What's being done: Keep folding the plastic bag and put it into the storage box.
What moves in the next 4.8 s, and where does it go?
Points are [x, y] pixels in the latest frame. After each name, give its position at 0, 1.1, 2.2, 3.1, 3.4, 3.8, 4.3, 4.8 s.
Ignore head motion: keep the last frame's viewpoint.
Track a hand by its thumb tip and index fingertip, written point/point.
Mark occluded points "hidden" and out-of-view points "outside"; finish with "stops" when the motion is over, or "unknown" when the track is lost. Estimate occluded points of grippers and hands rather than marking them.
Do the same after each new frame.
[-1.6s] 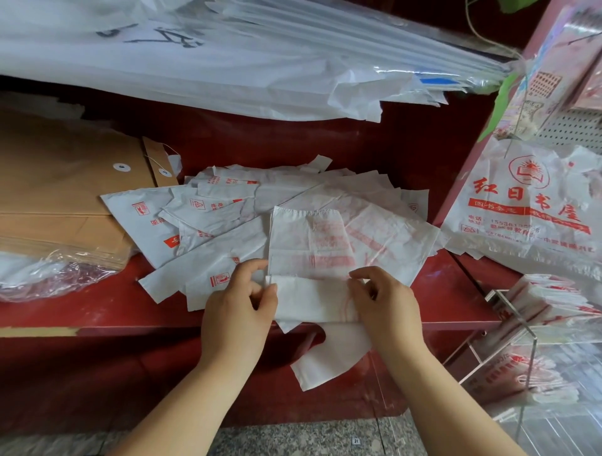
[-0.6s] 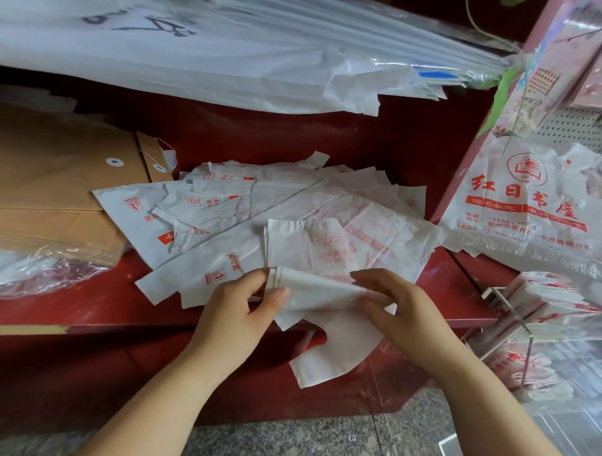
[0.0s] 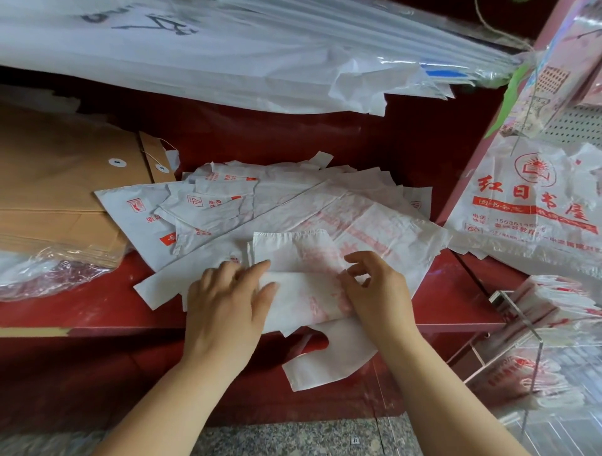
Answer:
white plastic bag with faint red print: [299, 282] [304, 294] [272, 299] outside outside [569, 395] [566, 401] hidden
left hand: [272, 273]/[262, 268] [294, 324]/[292, 299] [243, 309]/[253, 295] [572, 388]/[563, 360] [572, 415]/[527, 345] [566, 420]/[521, 344] [562, 419]/[521, 342] [463, 380]/[456, 372]
right hand: [347, 266]/[345, 249] [340, 327]/[322, 282] [289, 291]/[301, 242] outside outside outside outside/[584, 396] outside/[596, 358]

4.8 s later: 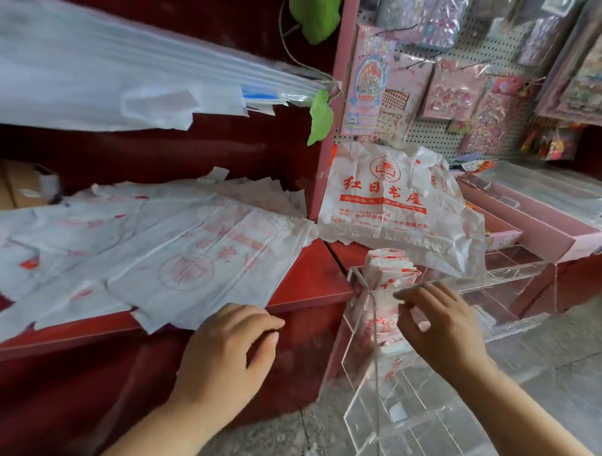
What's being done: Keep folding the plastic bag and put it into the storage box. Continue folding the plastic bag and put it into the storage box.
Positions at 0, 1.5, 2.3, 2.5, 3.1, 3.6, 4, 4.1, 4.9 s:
white plastic bag with red lettering: [207, 263] [133, 287] [158, 290] [149, 283] [151, 280] [156, 288] [157, 285] [157, 285] [167, 274]
left hand: [277, 333]/[284, 331] outside outside [121, 273]/[142, 279] [149, 299]/[148, 260] [105, 269]/[112, 254] [113, 260]/[120, 239] [111, 258]/[115, 241] [99, 273]/[122, 275]
right hand: [400, 302]/[393, 301] [224, 302]/[215, 301] [252, 245]/[262, 244] [250, 251]/[261, 247] [147, 286]/[169, 260] [217, 273]/[246, 249] [242, 269]/[255, 239] [247, 265]/[259, 236] [164, 337]/[162, 290]

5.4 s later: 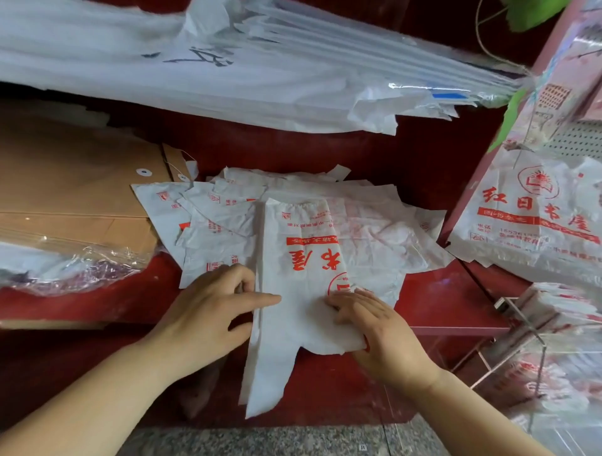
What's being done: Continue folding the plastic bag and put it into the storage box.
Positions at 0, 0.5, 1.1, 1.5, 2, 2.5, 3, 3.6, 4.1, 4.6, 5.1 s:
white plastic bag with red lettering: [301, 282] [291, 282] [291, 266] [291, 266] [293, 271] [290, 275] [283, 279] [282, 287] [283, 281] [280, 285] [286, 295]
left hand: [244, 329]/[282, 306] [249, 330]/[254, 333] [253, 275]/[265, 269] [273, 322]/[267, 288] [265, 324]/[270, 312] [259, 276]/[251, 297] [261, 296]/[259, 286] [255, 331]/[268, 308] [241, 287]/[232, 252] [273, 300]/[262, 283] [258, 325]/[272, 301]
right hand: [340, 336]/[333, 316] [327, 320]/[322, 318] [329, 292]/[325, 290] [330, 304]/[326, 301] [328, 321]/[319, 309] [335, 279]/[330, 290] [316, 277]/[313, 276] [301, 343]/[303, 303] [314, 287]/[320, 284] [321, 265]/[323, 250] [325, 328]/[317, 292]

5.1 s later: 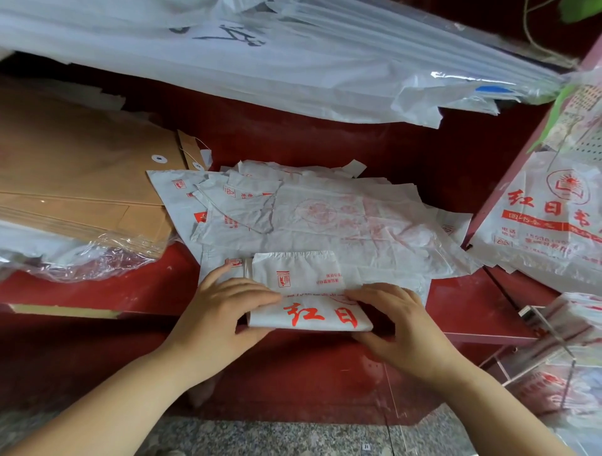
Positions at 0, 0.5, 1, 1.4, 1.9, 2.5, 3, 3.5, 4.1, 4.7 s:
white plastic bag with red lettering: [306, 293] [297, 284] [299, 294] [298, 297] [516, 375] outside [599, 374] [575, 383] outside outside
white plastic bag with red lettering: [343, 224] [343, 224] [343, 224] [343, 224] [343, 224] [343, 224] [343, 224] [343, 224] [343, 224] [343, 240]
left hand: [277, 323]/[290, 299] [262, 268]/[251, 230] [282, 328]/[279, 280] [275, 307]/[272, 306] [539, 396]/[533, 404] outside outside outside [487, 380]/[479, 381] [294, 296]/[269, 294]
right hand: [345, 329]/[336, 292] [339, 271]/[338, 260] [328, 276]/[330, 252] [339, 346]/[348, 272] [537, 418]/[556, 415] outside outside outside [577, 361]/[565, 354] [350, 257]/[351, 258]

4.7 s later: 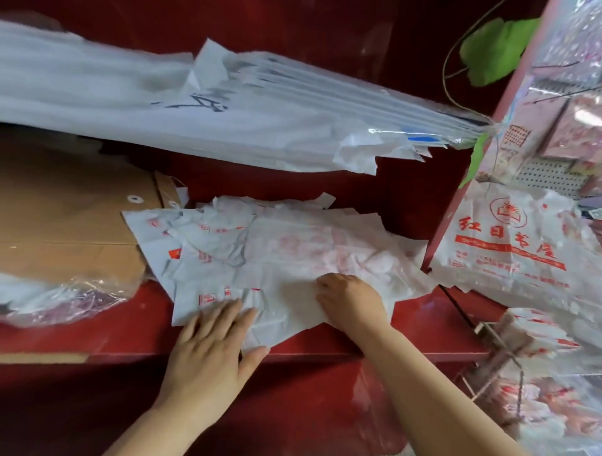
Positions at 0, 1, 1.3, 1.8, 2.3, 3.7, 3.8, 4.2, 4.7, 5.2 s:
white plastic bag with red lettering: [315, 268] [296, 312] [290, 298] [287, 307] [291, 301] [298, 304] [298, 305] [299, 300] [298, 304] [299, 306]
left hand: [262, 326]/[241, 326] [195, 348]/[231, 322] [183, 341]/[202, 337] [162, 307]/[174, 311] [169, 228]/[167, 224] [288, 280]/[285, 266] [285, 280]/[280, 270] [287, 266]/[281, 262] [285, 267]/[276, 263] [299, 249]/[302, 244]
right hand: [317, 285]/[320, 286] [364, 384]/[342, 344] [396, 350]/[375, 343] [405, 307]/[397, 316] [388, 274]/[384, 279] [396, 271]/[394, 272] [395, 271]/[394, 271] [398, 271]/[400, 277] [391, 273]/[408, 268] [302, 312]/[300, 313]

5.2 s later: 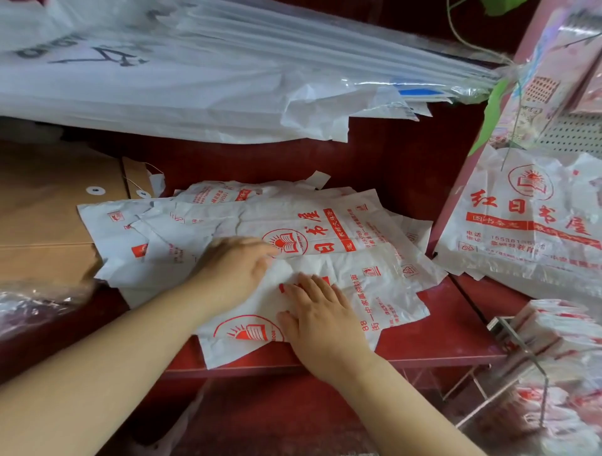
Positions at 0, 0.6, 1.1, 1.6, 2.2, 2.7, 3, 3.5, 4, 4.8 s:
white plastic bag with red lettering: [292, 299] [296, 299] [301, 306] [271, 298] [275, 323] [272, 320] [269, 321] [277, 285] [272, 289] [273, 298]
left hand: [275, 240]/[283, 233] [278, 276]/[277, 243] [246, 276]/[239, 276] [222, 291]/[228, 275] [223, 419]/[239, 368] [226, 389]/[252, 378] [247, 391]/[254, 390] [226, 323]/[230, 337] [234, 305]/[212, 313] [246, 369]/[261, 344]
right hand: [281, 314]/[284, 312] [384, 294]/[407, 266] [408, 296]/[411, 269] [307, 340]/[302, 305] [328, 385]/[315, 369] [307, 376]/[300, 374] [303, 371]/[298, 375] [312, 322]/[311, 328] [309, 313]/[305, 303] [298, 365]/[292, 348]

